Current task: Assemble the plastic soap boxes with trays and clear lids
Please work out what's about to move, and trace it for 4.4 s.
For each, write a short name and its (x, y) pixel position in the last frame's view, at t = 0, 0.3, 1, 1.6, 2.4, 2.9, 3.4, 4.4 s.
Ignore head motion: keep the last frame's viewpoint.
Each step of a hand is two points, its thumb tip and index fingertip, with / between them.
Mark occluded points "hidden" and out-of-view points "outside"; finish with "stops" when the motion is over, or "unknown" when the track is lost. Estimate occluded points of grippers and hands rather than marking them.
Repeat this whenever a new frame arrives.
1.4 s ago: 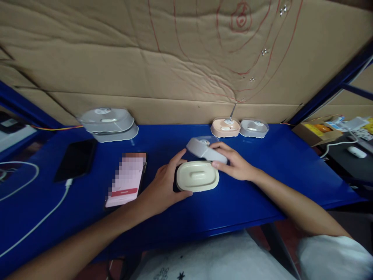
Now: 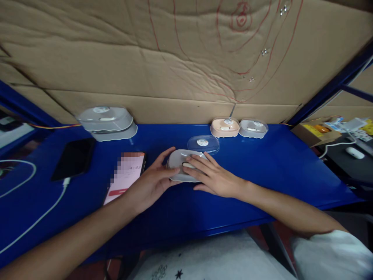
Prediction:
gray soap box body: (184, 166) (186, 166) (186, 166) (194, 169) (279, 134) (236, 128) stops
peach soap box body: (225, 129) (225, 129) (225, 129) (225, 129) (225, 129) (225, 129) (179, 159) (220, 135)
clear lid with sticker: (203, 144) (200, 143) (188, 158) (195, 163) (280, 131) (236, 124) stops
clear lid with sticker: (226, 124) (226, 124) (226, 124) (226, 124) (226, 124) (226, 124) (181, 154) (197, 146)
cream soap tray: (188, 165) (187, 164) (189, 164) (196, 166) hidden hidden hidden hidden
cream soap tray: (224, 128) (224, 128) (224, 128) (224, 128) (224, 128) (224, 128) (214, 150) (190, 198)
left hand: (181, 167)/(177, 148) (178, 162)/(177, 149) (173, 156)/(177, 146) (177, 159)/(180, 150) (188, 175)/(195, 171) (188, 178)/(196, 175) (184, 173)/(178, 149) (187, 230)/(197, 172)
right hand: (194, 187)/(182, 170) (207, 159)/(201, 141) (201, 175)/(196, 147) (200, 185)/(193, 157) (286, 138)/(283, 130) (239, 128)/(239, 116) (189, 170)/(184, 155) (235, 133)/(217, 137)

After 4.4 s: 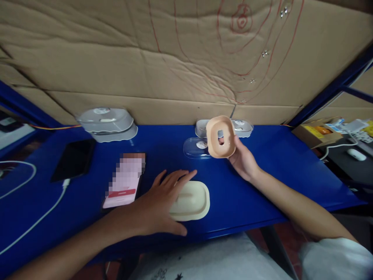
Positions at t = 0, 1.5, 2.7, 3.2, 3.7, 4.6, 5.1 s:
gray soap box body: (244, 130) (244, 130) (244, 130) (244, 130) (244, 130) (227, 130) (231, 130)
peach soap box body: (220, 137) (199, 182) (192, 172) (192, 175) (191, 173) (259, 132) (259, 132)
gray soap box body: (202, 129) (202, 129) (202, 129) (202, 129) (202, 129) (202, 129) (202, 175)
clear lid with sticker: (243, 125) (243, 125) (243, 125) (243, 125) (243, 125) (227, 125) (231, 126)
clear lid with sticker: (197, 147) (205, 150) (194, 166) (194, 169) (193, 168) (259, 127) (259, 127)
clear lid with sticker: (202, 124) (202, 124) (202, 124) (202, 124) (202, 124) (202, 124) (202, 165)
cream soap tray: (189, 201) (200, 181) (197, 171) (195, 174) (195, 171) hidden hidden
cream soap tray: (209, 129) (209, 129) (209, 129) (209, 129) (209, 129) (209, 129) (199, 175)
left hand: (186, 233)/(197, 174) (190, 208)/(198, 178) (193, 189)/(184, 153) (189, 192)/(185, 159) (190, 188)/(188, 154) (187, 183)/(191, 163) (191, 191)/(190, 158)
right hand: (235, 134)/(217, 138) (210, 162)/(206, 149) (211, 183)/(197, 169) (207, 189)/(194, 175) (206, 187)/(194, 172) (223, 130)/(223, 117) (213, 174)/(206, 159)

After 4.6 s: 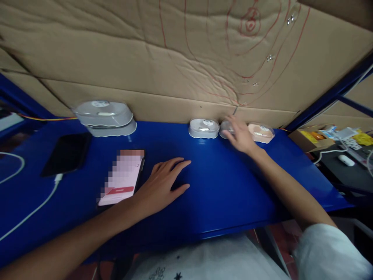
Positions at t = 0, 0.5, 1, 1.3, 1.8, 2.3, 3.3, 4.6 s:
gray soap box body: (203, 130) (204, 175) (198, 174) (197, 171) (212, 144) (231, 132) (192, 165) (198, 174)
clear lid with sticker: (204, 124) (204, 165) (206, 145) (206, 145) (206, 145) (206, 145) (204, 143) (200, 167)
cream soap tray: (204, 130) (203, 174) (198, 172) (197, 169) (198, 216) (201, 185) (193, 164) (198, 173)
left hand: (187, 182)/(191, 162) (190, 190)/(191, 157) (190, 191)/(191, 168) (192, 192)/(185, 152) (193, 193)/(181, 147) (195, 208)/(194, 163) (184, 169)/(187, 152) (186, 165)/(187, 154)
right hand: (224, 131)/(225, 118) (214, 174)/(207, 159) (207, 200)/(199, 178) (210, 183)/(200, 174) (232, 146)/(217, 146) (252, 141)/(233, 133) (212, 173)/(202, 155) (208, 197)/(203, 162)

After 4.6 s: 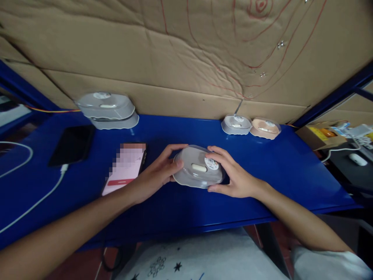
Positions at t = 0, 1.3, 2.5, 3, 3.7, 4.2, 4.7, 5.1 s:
gray soap box body: (236, 126) (236, 126) (191, 161) (192, 159) (195, 163) (197, 169) (199, 161) (227, 131)
gray soap box body: (198, 169) (264, 128) (235, 127) stops
clear lid with sticker: (237, 121) (237, 121) (191, 155) (193, 153) (194, 156) (205, 142) stops
clear lid with sticker: (201, 162) (265, 124) (235, 122) stops
cream soap tray: hidden (213, 124) (190, 159) (192, 158) (194, 161) (196, 167) (195, 176) (184, 142)
cream soap tray: (199, 167) hidden (234, 126) stops
left hand: (186, 159)/(188, 149) (193, 180)/(199, 170) (184, 171)/(186, 148) (183, 170)/(188, 152) (187, 180)/(185, 144) (187, 186)/(188, 148) (192, 188)/(186, 143) (159, 139)/(167, 130)
right hand: (208, 192)/(204, 157) (269, 134)/(268, 122) unknown

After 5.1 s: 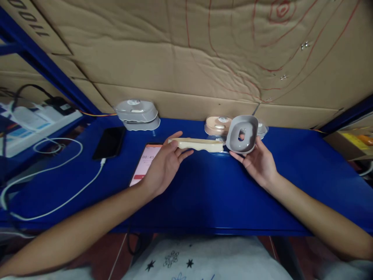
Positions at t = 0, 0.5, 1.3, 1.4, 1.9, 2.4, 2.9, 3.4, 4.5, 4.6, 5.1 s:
gray soap box body: (242, 135) (211, 157) (207, 162) (206, 165) (212, 172) (209, 170) (208, 170) (209, 169) (286, 139) (281, 135) (267, 133)
peach soap box body: (217, 127) (217, 127) (217, 127) (217, 127) (217, 127) (217, 127) (217, 127) (217, 127) (217, 127) (217, 127) (202, 126)
gray soap box body: (262, 131) (262, 131) (262, 131) (262, 131) (262, 131) (262, 131) (262, 131) (262, 131) (262, 131) (262, 131) (242, 127)
clear lid with sticker: (223, 146) (223, 146) (223, 146) (223, 146) (223, 148) (208, 162) (207, 165) (208, 165) (287, 134) (281, 130) (267, 128)
clear lid with sticker: (219, 121) (219, 121) (219, 121) (219, 121) (219, 121) (219, 121) (219, 121) (219, 121) (219, 121) (219, 121) (203, 121)
clear lid with sticker: (262, 126) (262, 126) (262, 126) (262, 126) (262, 126) (262, 126) (262, 126) (262, 126) (262, 126) (262, 126) (243, 122)
cream soap tray: (200, 145) (197, 163) (194, 161) (209, 164) (212, 169) (211, 168) (211, 168) (212, 167) hidden hidden hidden
cream soap tray: (219, 127) (219, 127) (219, 127) (219, 127) (219, 127) (219, 127) (219, 127) (219, 127) (219, 127) (219, 127) (203, 125)
left hand: (179, 141)/(185, 133) (208, 174)/(197, 138) (209, 186)/(201, 137) (209, 190)/(202, 139) (208, 192)/(205, 152) (210, 190)/(205, 150) (209, 191)/(201, 145) (209, 190)/(204, 147) (204, 183)/(209, 163) (204, 183)/(210, 164) (203, 176)/(209, 159)
right hand: (258, 138)/(240, 130) (222, 177)/(216, 157) (222, 181)/(209, 166) (221, 182)/(208, 168) (226, 159)/(225, 143) (227, 175)/(220, 152) (220, 185)/(212, 163) (221, 182)/(212, 160) (293, 142)/(291, 132) (286, 140)/(285, 129) (211, 136)/(212, 118)

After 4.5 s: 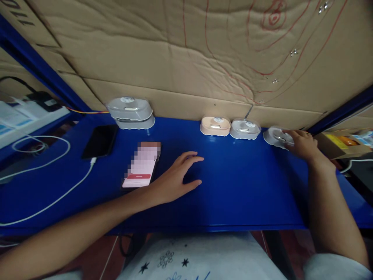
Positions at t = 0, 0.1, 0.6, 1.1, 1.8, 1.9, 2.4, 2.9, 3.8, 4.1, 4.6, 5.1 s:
gray soap box body: (277, 138) (272, 135) (259, 132) stops
peach soap box body: (215, 127) (215, 127) (198, 126) (209, 172) (220, 143) (231, 134) (202, 161) (201, 165) (197, 166) stops
gray soap box body: (245, 131) (245, 131) (237, 127) (229, 128) stops
clear lid with sticker: (278, 135) (273, 131) (260, 128) stops
clear lid with sticker: (216, 122) (216, 122) (198, 120) (221, 149) (208, 143) (208, 143) (208, 143) (208, 143) (198, 161) stops
clear lid with sticker: (245, 126) (245, 126) (236, 122) (230, 123) stops
cream soap tray: (215, 127) (215, 127) (198, 125) (208, 171) (201, 174) (201, 176) (197, 182) (202, 165) (198, 164) stops
left hand: (200, 181)/(205, 161) (200, 181)/(205, 163) (199, 175)/(204, 158) (203, 193)/(200, 151) (200, 186)/(195, 145) (198, 186)/(199, 151) (198, 171)/(198, 151) (193, 152)/(201, 149) (187, 147)/(201, 151) (188, 145)/(203, 151) (191, 147)/(199, 149) (192, 148)/(200, 150)
right hand: (283, 142)/(282, 133) (277, 140)/(276, 130) (206, 136)/(207, 117) (223, 166)/(221, 150) (232, 144)/(221, 145) (245, 133)/(231, 134) (217, 177)/(209, 160) (213, 182)/(199, 176) (218, 174)/(207, 160) (219, 175)/(207, 164) (216, 176)/(206, 163) (214, 178)/(205, 161)

